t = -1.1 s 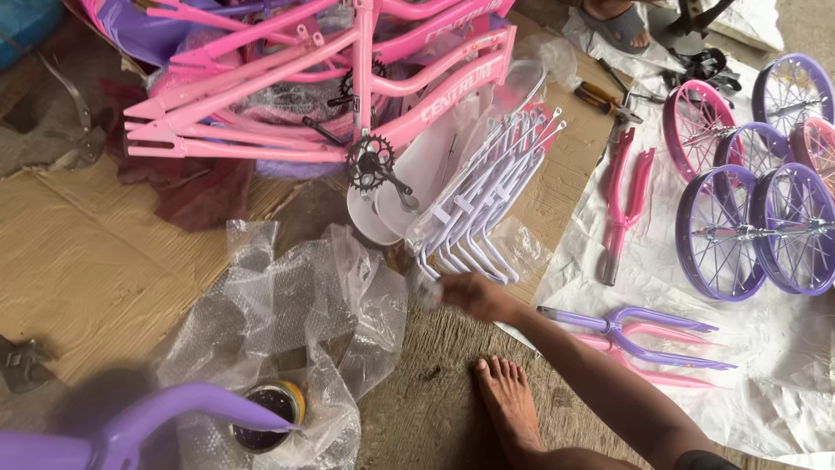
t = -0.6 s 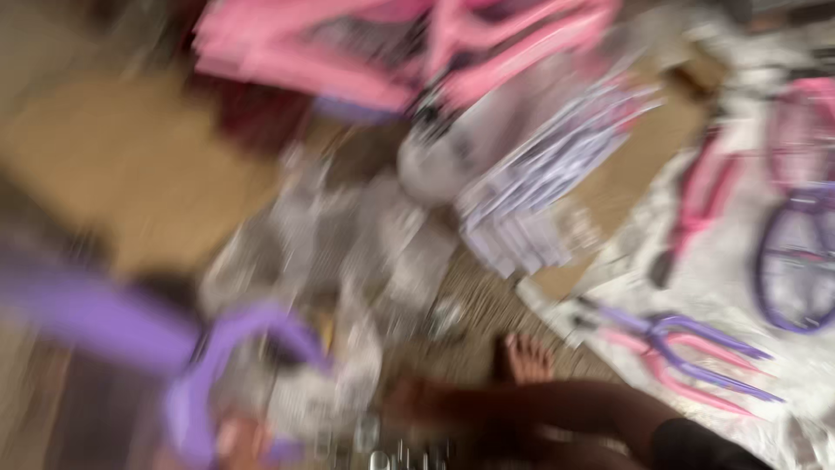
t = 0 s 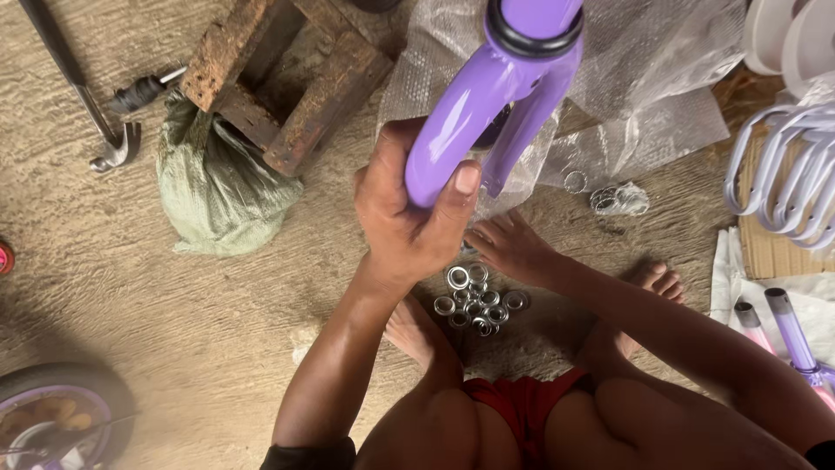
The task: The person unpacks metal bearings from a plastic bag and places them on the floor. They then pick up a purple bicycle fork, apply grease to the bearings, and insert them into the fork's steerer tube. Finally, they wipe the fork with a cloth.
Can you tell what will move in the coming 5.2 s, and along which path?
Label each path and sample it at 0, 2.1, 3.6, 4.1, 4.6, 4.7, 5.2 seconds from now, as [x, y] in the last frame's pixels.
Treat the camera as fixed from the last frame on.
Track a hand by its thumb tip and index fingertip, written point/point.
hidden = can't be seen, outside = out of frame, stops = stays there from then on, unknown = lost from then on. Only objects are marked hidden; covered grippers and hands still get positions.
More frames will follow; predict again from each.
purple bicycle fork: [524, 59] [478, 116] [552, 181] [575, 182] [582, 187] stops
thin ball bearing ring: hidden [646, 169] outside outside outside outside outside
left hand: [463, 172]/[445, 149] [454, 154]/[441, 142] [515, 200]/[506, 207] [521, 204]/[523, 208] [531, 204]/[527, 211] stops
right hand: [473, 260]/[458, 228] [645, 186]/[659, 153] outside outside outside outside outside

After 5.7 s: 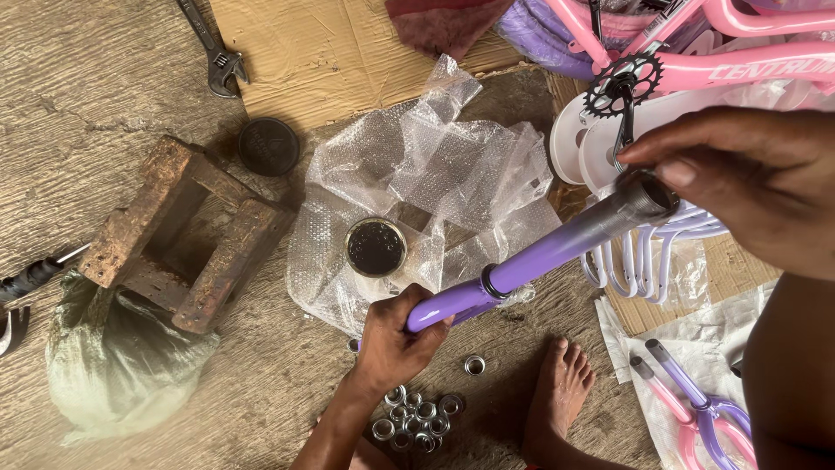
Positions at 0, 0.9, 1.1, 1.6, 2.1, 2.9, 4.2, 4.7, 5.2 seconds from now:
purple bicycle fork: [483, 290] [490, 274] [497, 263] [496, 251] [497, 254] [488, 253] [494, 251] [491, 250] [487, 239]
thin ball bearing ring: [645, 191] [562, 219] [526, 230] [502, 237] [523, 221] [673, 130] [660, 112] [623, 139] [497, 225]
left hand: [440, 312]/[438, 318] [447, 302]/[449, 306] [452, 293]/[450, 299] [455, 283]/[453, 286] [452, 284]/[449, 291] [452, 284]/[446, 291] [462, 282]/[454, 289] [454, 279]/[450, 285] [449, 271]/[441, 278]
right hand: [661, 166]/[634, 152] [590, 234]/[576, 185] [550, 254]/[539, 216] [528, 251]/[505, 214] [548, 249]/[527, 210] [672, 92]/[684, 78] [668, 146]/[677, 95] [646, 157]/[687, 77] [539, 227]/[521, 165]

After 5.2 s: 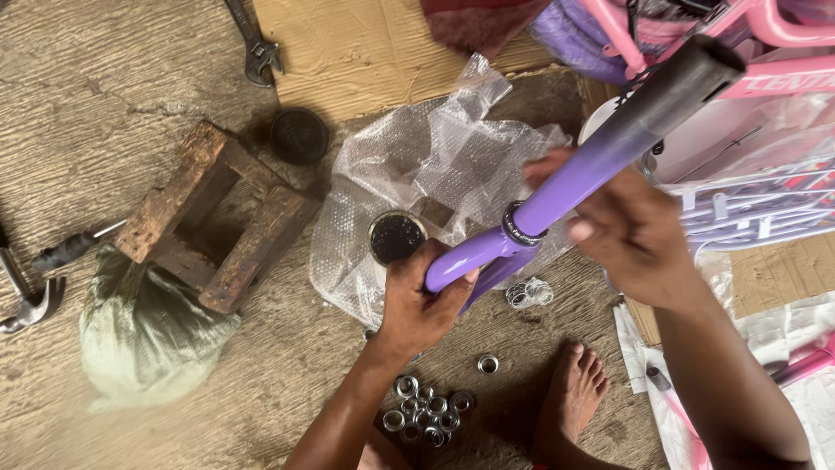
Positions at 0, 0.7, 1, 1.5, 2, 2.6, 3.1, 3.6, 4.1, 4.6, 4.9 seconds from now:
purple bicycle fork: [511, 238] [507, 220] [499, 210] [482, 217] [485, 223] [421, 240] [438, 250] [481, 228] [321, 263] [274, 263] [264, 263]
thin ball bearing ring: [522, 225] [516, 208] [513, 194] [492, 203] [495, 211] [427, 231] [446, 242] [492, 215] [319, 250] [266, 251] [256, 251]
chrome bearing cup: [488, 364] [488, 364] [488, 364] [487, 355] [506, 313] [542, 238] [712, 198] [533, 294] [454, 315] [456, 303] [461, 284]
left hand: [471, 267]/[463, 273] [455, 255]/[452, 254] [450, 251]/[440, 253] [445, 247]/[430, 255] [445, 258]/[433, 258] [405, 250]/[402, 232] [418, 268]/[412, 258] [441, 263]/[427, 262] [305, 296]/[306, 302] [279, 282]/[291, 286] [272, 284]/[279, 284]
right hand: [568, 226]/[554, 163] [536, 230]/[514, 186] [514, 281]/[521, 219] [486, 362]/[469, 344] [472, 355]/[470, 350] [517, 265]/[529, 226] [638, 224]/[647, 166] [530, 296]/[522, 270] [452, 312]/[450, 295] [467, 283]/[454, 281] [477, 269]/[457, 269]

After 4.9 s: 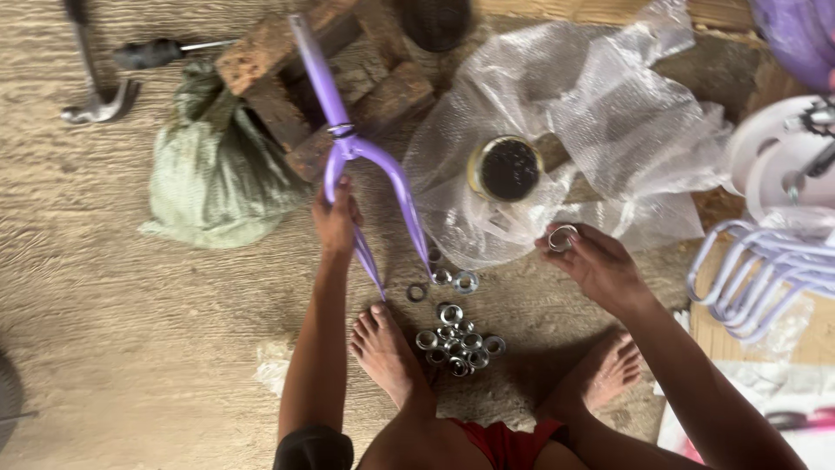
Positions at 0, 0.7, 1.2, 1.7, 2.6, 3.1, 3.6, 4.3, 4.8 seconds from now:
chrome bearing cup: [562, 239] [489, 244] [462, 229] [460, 226] [455, 214] [465, 200] [456, 198] [454, 203] [474, 207]
left hand: [346, 170]/[349, 173] [476, 222]/[508, 229] [451, 217]/[476, 215] [454, 215]/[472, 210] [441, 211]/[452, 204] [454, 207]/[462, 186] [446, 204]/[453, 186] [445, 205]/[452, 188] [457, 209]/[477, 193]
right hand: [568, 229]/[544, 221] [500, 237]/[508, 213] [488, 208]/[499, 143] [504, 201]/[521, 151] [497, 177]/[488, 150] [552, 217]/[547, 177] [518, 222]/[511, 191] [502, 221]/[493, 205] [551, 250]/[535, 204]

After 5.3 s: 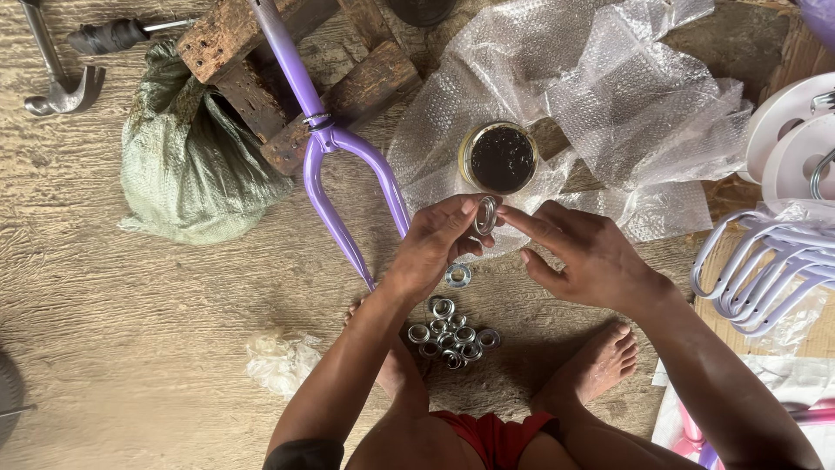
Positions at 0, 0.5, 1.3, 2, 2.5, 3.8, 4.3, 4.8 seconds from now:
chrome bearing cup: [485, 214] [490, 215] [488, 209] [492, 210] [504, 230] [469, 212] [449, 202] [455, 198]
left hand: [469, 210]/[494, 213] [475, 206]/[497, 210] [481, 220]/[490, 189] [494, 233]/[494, 191] [509, 255]/[512, 216] [445, 209]/[468, 188] [426, 199]/[450, 179] [434, 201]/[445, 183]
right hand: [527, 254]/[506, 213] [524, 255]/[505, 213] [523, 256]/[505, 211] [509, 269]/[502, 219] [533, 299]/[512, 250] [490, 226]/[496, 178] [513, 204]/[502, 166] [524, 195]/[508, 162]

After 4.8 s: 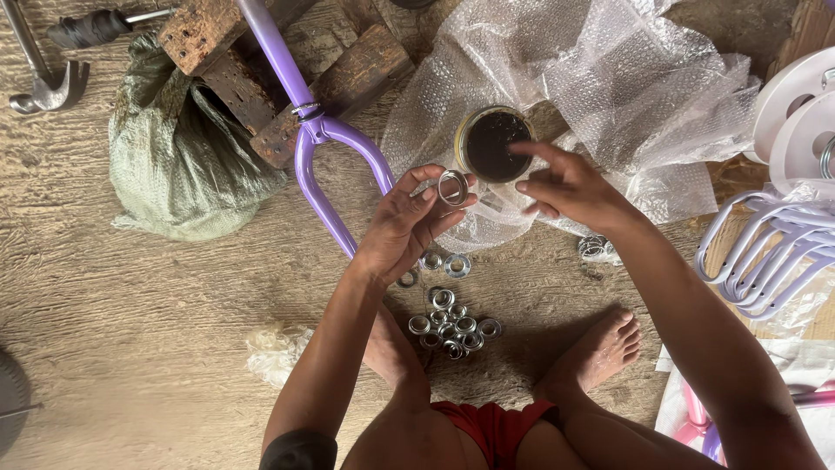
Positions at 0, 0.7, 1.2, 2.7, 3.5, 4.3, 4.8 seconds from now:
chrome bearing cup: [451, 187] [450, 187] [458, 190] [493, 220] [448, 197] [447, 194] [449, 189]
left hand: [430, 191]/[442, 172] [434, 192]/[441, 174] [447, 201]/[452, 171] [495, 238]/[494, 200] [442, 208]/[446, 179] [446, 206]/[448, 174] [451, 205]/[445, 172]
right hand: [523, 182]/[506, 148] [499, 209]/[489, 175] [565, 202]/[523, 176] [512, 282]/[503, 230] [497, 217]/[497, 161] [510, 197]/[503, 152] [498, 218]/[493, 180]

